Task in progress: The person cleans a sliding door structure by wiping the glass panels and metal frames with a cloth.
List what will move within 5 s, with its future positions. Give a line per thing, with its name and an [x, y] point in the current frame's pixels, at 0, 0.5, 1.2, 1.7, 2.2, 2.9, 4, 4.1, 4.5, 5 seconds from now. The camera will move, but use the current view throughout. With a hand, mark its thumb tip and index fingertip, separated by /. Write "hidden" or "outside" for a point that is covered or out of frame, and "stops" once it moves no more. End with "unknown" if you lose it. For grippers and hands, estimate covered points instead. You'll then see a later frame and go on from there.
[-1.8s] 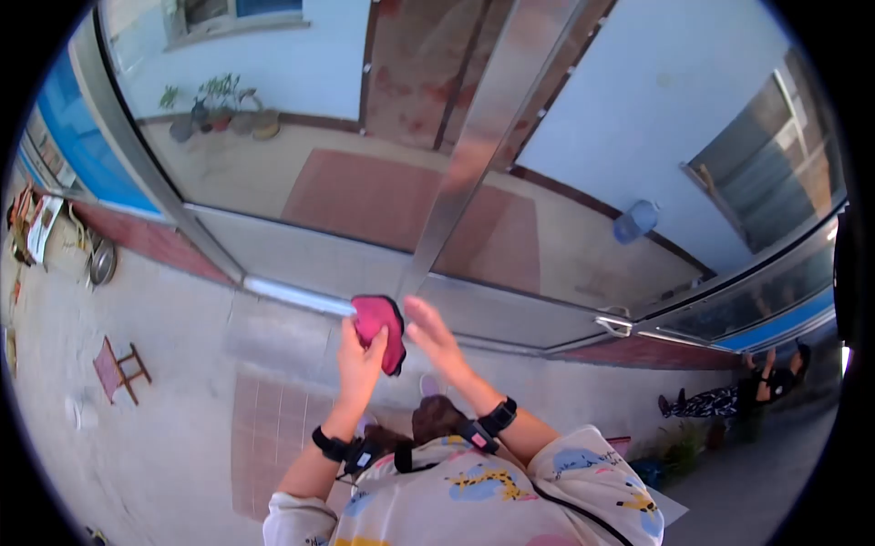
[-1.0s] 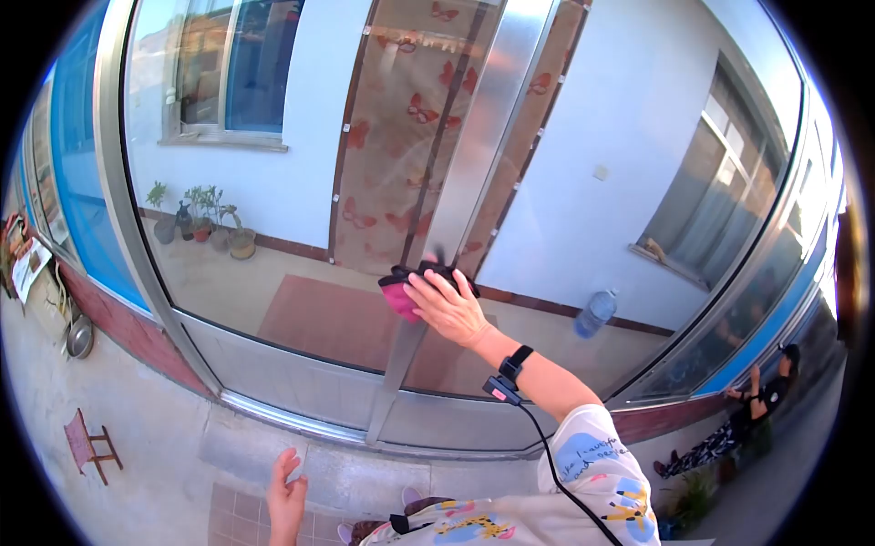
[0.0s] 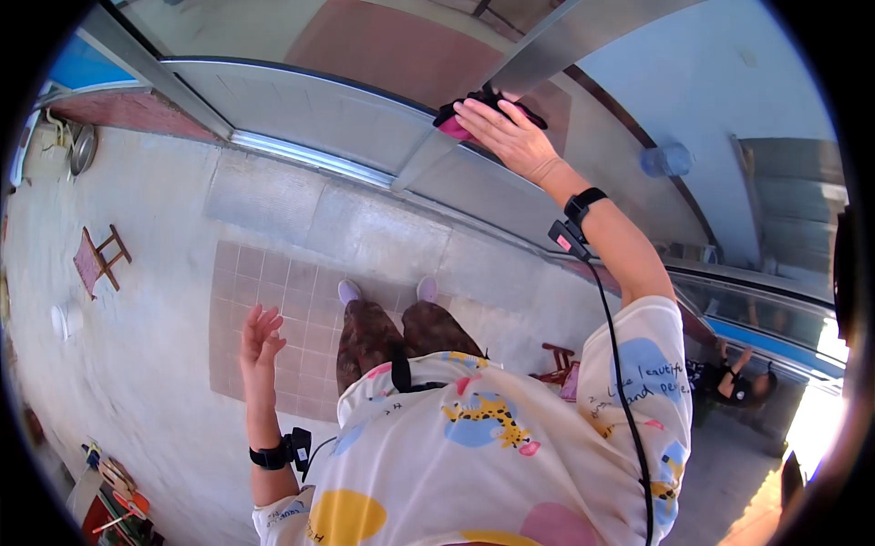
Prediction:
pink cleaning cloth with black trim: [479, 112] [507, 171] [583, 258] [545, 204] [544, 202] [572, 220] [573, 223] [599, 238] [582, 237] [586, 245]
left hand: [275, 335]/[262, 308] [357, 364]/[337, 342] [649, 405]/[655, 398] [650, 389]/[651, 386] [575, 313]/[584, 308] [371, 353]/[372, 346] [385, 379]/[384, 373] [393, 375]/[393, 369] [461, 345]/[459, 342] [475, 343]/[472, 340]
right hand: [492, 137]/[459, 118] [504, 196]/[495, 183] [596, 257]/[597, 246] [559, 204]/[553, 196] [550, 193]/[543, 179] [609, 224]/[598, 209] [595, 230]/[589, 217] [611, 241]/[611, 229] [598, 238]/[595, 231] [602, 245]/[598, 238]

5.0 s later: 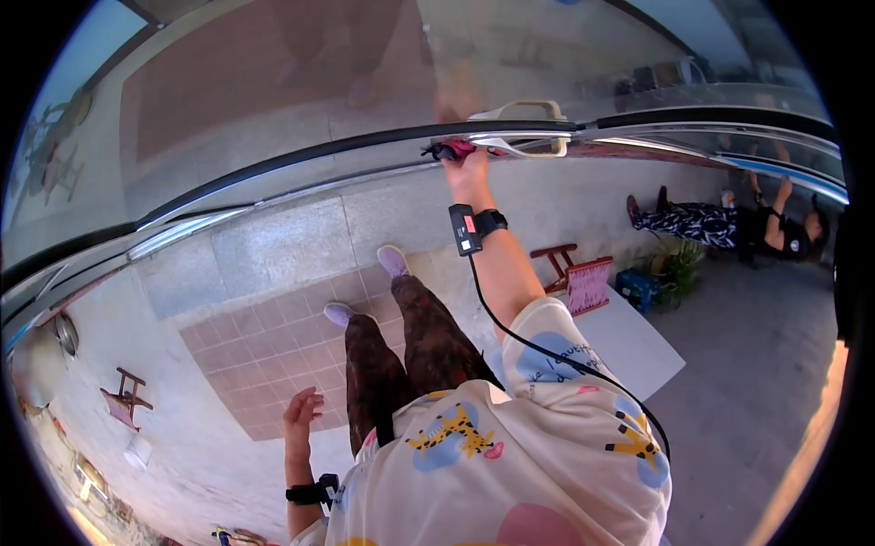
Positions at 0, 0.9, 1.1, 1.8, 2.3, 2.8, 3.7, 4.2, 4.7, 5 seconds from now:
pink cleaning cloth with black trim: [457, 150] [470, 149] [404, 191] [221, 216] [180, 228] [255, 211] [198, 247] [268, 205] [232, 234] [258, 204]
left hand: [309, 398]/[312, 388] [311, 396]/[317, 387] [309, 407]/[313, 397] [345, 440]/[347, 431] [342, 420]/[343, 412] [388, 373]/[380, 371] [391, 371]/[363, 374] [399, 377]/[371, 375] [394, 373]/[362, 369] [388, 363]/[367, 358]
right hand: [483, 135]/[472, 128] [462, 140]/[469, 140] [443, 175]/[431, 171] [227, 200]/[224, 200] [198, 230]/[183, 237] [264, 215]/[256, 212] [200, 242]/[190, 247] [276, 211]/[267, 211] [239, 227]/[227, 234] [270, 214]/[257, 215]

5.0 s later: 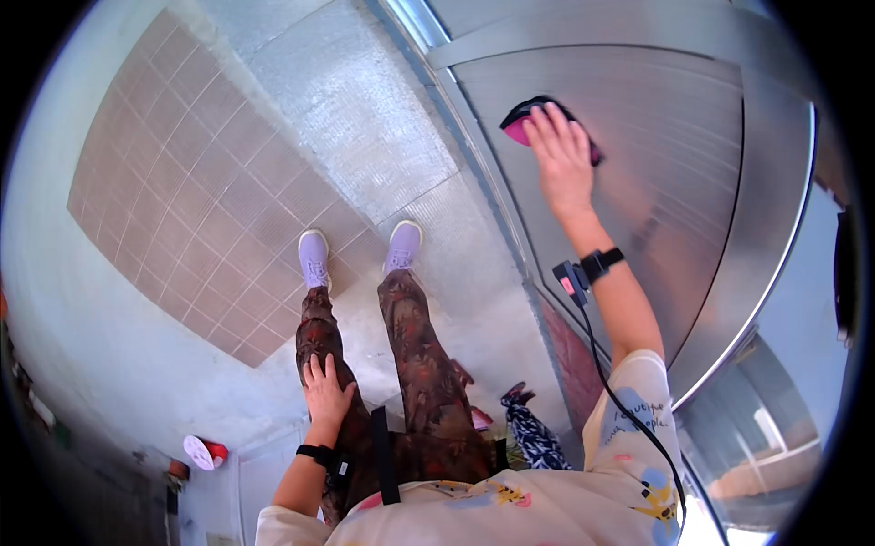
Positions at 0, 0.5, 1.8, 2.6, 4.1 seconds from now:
pink cleaning cloth with black trim: [547, 127] [635, 193] [546, 216] [638, 296] [554, 288]
left hand: [348, 386]/[327, 355] [328, 376]/[319, 354] [339, 382]/[330, 364] [349, 376]/[339, 360] [350, 377]/[342, 362]
right hand: [530, 149]/[519, 121] [640, 213]/[639, 184] [543, 225]/[537, 205] [636, 308]/[636, 300] [564, 285]/[561, 285]

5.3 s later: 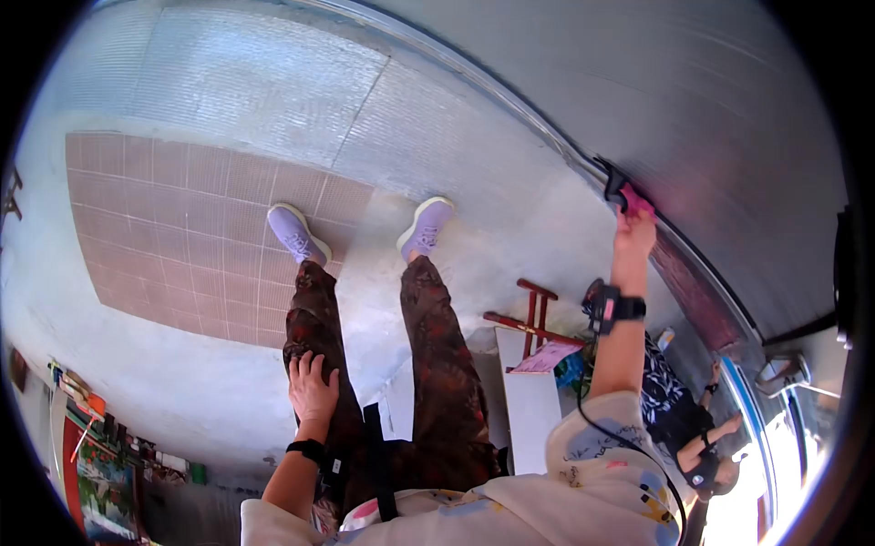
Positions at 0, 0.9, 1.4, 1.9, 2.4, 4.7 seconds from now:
pink cleaning cloth with black trim: [625, 194] outside [110, 261] hidden hidden hidden
left hand: [336, 374]/[323, 359] [314, 373]/[298, 358] [307, 379]/[291, 361] unknown
right hand: [635, 198]/[633, 193] outside [113, 227]/[102, 233] unknown

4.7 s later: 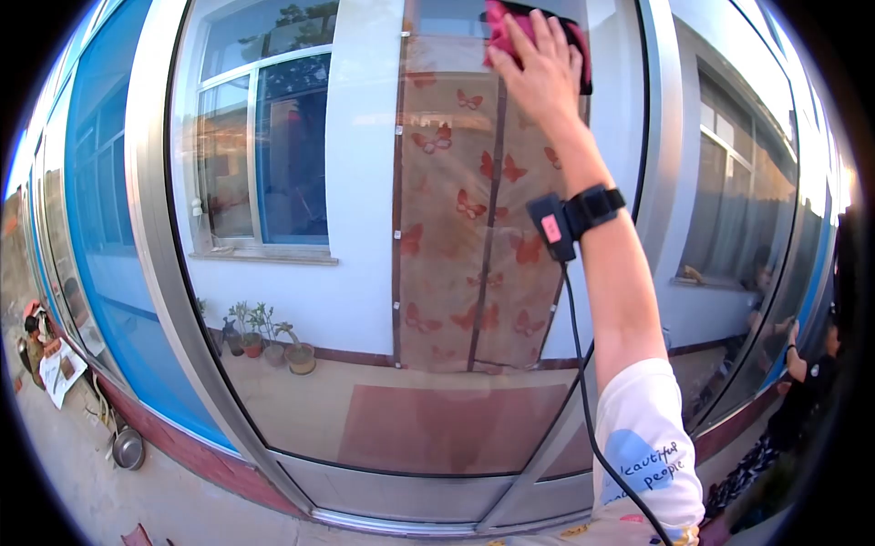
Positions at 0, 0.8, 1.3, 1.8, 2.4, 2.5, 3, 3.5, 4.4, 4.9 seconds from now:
pink cleaning cloth with black trim: hidden hidden [330, 390] [387, 49] outside outside [181, 149] [158, 174] [158, 198] [223, 366]

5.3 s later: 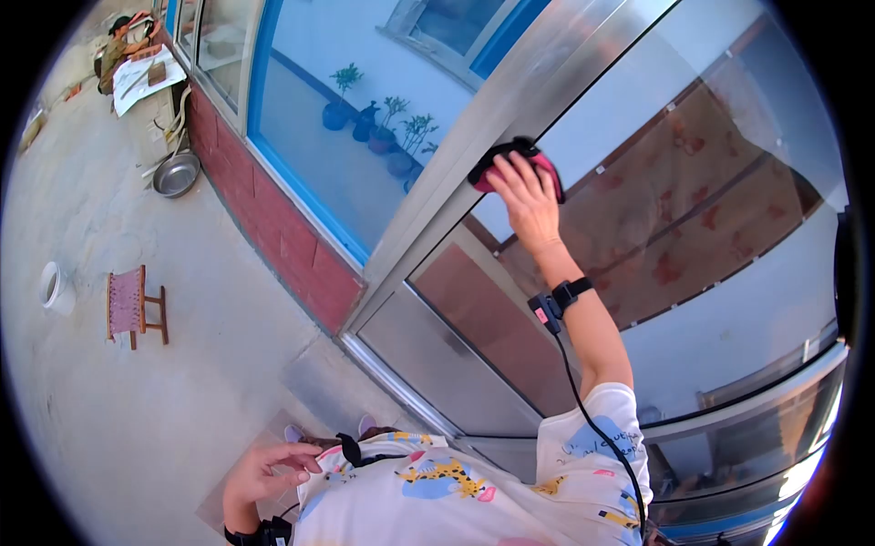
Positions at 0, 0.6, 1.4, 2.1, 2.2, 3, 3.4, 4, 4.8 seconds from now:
pink cleaning cloth with black trim: [517, 169] [576, 30] [532, 72] [374, 276] [377, 283] [535, 158] [440, 257] [593, 107] [678, 28]
left hand: [306, 483]/[314, 459] [300, 460]/[307, 437] [276, 474]/[281, 450] [280, 488]/[279, 471] [283, 489]/[282, 472] [307, 463]/[317, 442] [310, 475]/[317, 452] [317, 471]/[328, 446] [310, 443]/[323, 426]
right hand: [527, 176]/[513, 156] [521, 64]/[521, 42] [477, 106]/[480, 74] [375, 296]/[363, 286] [378, 306]/[370, 298] [487, 193]/[478, 172] [446, 278]/[437, 268] [538, 135]/[541, 111] [612, 36]/[623, 13]

